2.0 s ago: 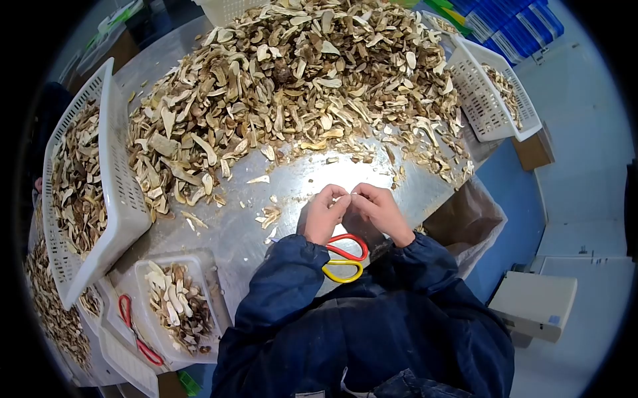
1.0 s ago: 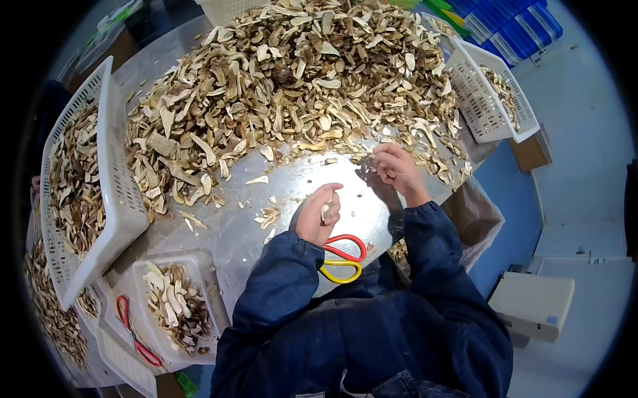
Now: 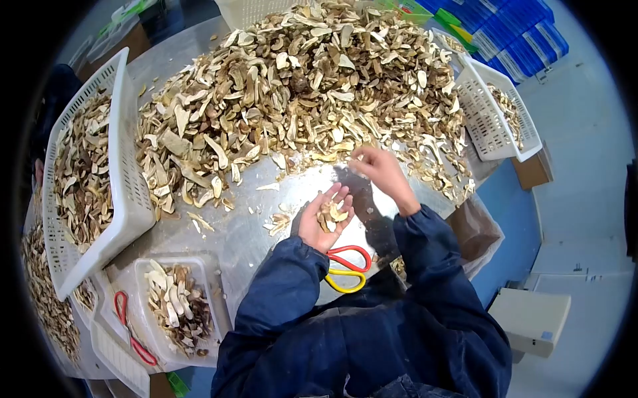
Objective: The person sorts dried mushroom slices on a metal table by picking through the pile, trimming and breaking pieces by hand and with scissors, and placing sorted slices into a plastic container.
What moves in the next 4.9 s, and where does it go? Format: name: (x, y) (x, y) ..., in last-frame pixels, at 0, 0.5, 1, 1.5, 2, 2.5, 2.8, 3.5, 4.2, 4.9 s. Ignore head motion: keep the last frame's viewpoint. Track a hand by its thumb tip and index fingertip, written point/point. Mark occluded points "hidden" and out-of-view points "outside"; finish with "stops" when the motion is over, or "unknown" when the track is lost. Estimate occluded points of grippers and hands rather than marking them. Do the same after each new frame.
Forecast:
right hand: (355, 164)/(356, 159) (370, 156)/(376, 158) (348, 151)/(348, 147) (350, 145)/(351, 145) (354, 157)/(357, 152) (385, 163)/(381, 164) (390, 144)/(388, 153) (358, 145)/(364, 151) (337, 150)/(343, 149) (346, 136)/(343, 136)

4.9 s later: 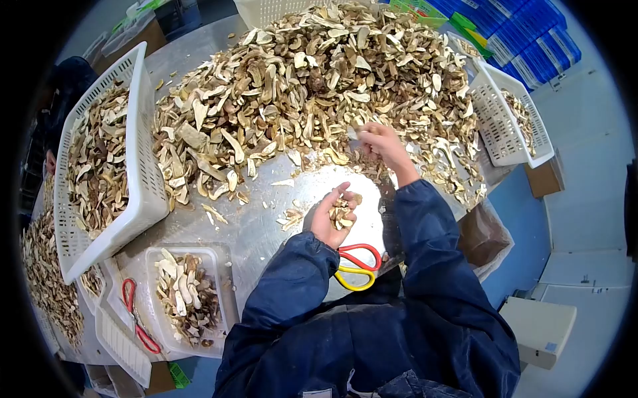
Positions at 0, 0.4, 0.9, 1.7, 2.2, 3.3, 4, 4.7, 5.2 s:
handful of dried mushroom pieces: (343, 212) (342, 212) (343, 212) (343, 212) (341, 204) (344, 206) (247, 287) hidden hidden
pale dried mushroom slice: hidden hidden hidden hidden hidden (371, 161) (384, 173) (387, 174) (344, 219)
left hand: (336, 192)/(345, 185) (336, 191)/(346, 184) (336, 192)/(346, 184) (334, 191)/(346, 182) (327, 190)/(341, 180) (326, 191)/(342, 184) (216, 277)/(232, 267) (186, 316)/(177, 316) (289, 276)/(289, 261)
right hand: (361, 135)/(359, 136) (349, 135)/(352, 136) (349, 146)/(346, 141) (371, 167)/(362, 153) (375, 127)/(377, 126) (377, 166)/(381, 174) (388, 176)/(386, 179) (393, 180)/(389, 182) (350, 226)/(345, 231)

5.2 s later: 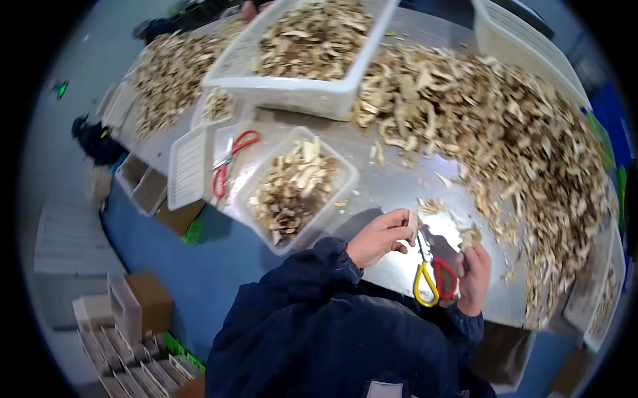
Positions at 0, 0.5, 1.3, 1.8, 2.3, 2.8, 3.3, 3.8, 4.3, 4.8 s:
pale dried mushroom slice: (470, 237) (455, 255) (468, 253) (472, 254) (468, 259) (438, 258) hidden hidden hidden hidden
small bunch of dried mushroom slices: hidden hidden hidden hidden hidden hidden hidden (288, 159) (461, 272) (455, 242)
left hand: (409, 235)/(418, 225) (461, 262)/(461, 260) (465, 236)/(481, 244) (454, 222)/(475, 244) (470, 263)/(470, 260) (440, 256)/(441, 257) (284, 154)/(280, 155) (301, 163)/(294, 158) (478, 259)/(483, 265) (468, 231)/(473, 234)
right hand: (469, 246)/(463, 246) (464, 265)/(461, 268) (473, 265)/(484, 255) (482, 262)/(474, 260) (473, 266)/(472, 264) (451, 267)/(449, 268) (512, 256)/(507, 249) (515, 264)/(511, 256) (512, 283)/(509, 275) (488, 238)/(489, 243)

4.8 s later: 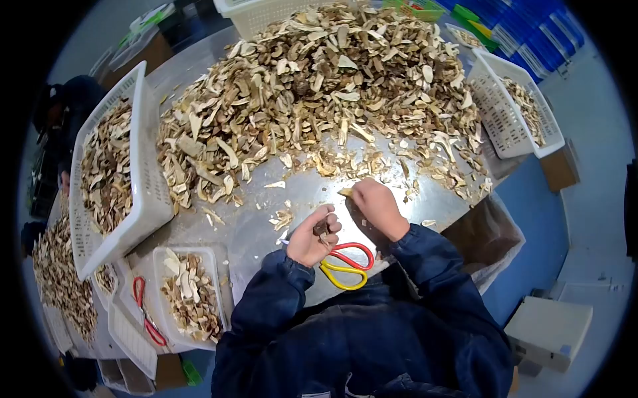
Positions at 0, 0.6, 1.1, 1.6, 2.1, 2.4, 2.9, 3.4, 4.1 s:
brown and yellow mushroom slice: (347, 192) (336, 211) hidden hidden hidden hidden hidden hidden hidden
small bunch of dried mushroom slices: (322, 229) (331, 226) (316, 244) (308, 222) (328, 219) (331, 214) (322, 220) (343, 238) hidden
left hand: (323, 210)/(331, 207) (337, 210)/(341, 197) (315, 225)/(331, 227) (299, 199)/(304, 194) (321, 198)/(326, 197) (321, 194)/(321, 200) (310, 199)/(317, 198) (352, 215)/(358, 224) (348, 212)/(351, 206)
right hand: (353, 192)/(359, 193) (348, 211)/(350, 215) (317, 173)/(321, 166) (466, 228)/(471, 226) (469, 125)/(470, 125) (424, 90)/(435, 88) (362, 131)/(361, 118) (363, 195)/(361, 183) (364, 213)/(363, 207)

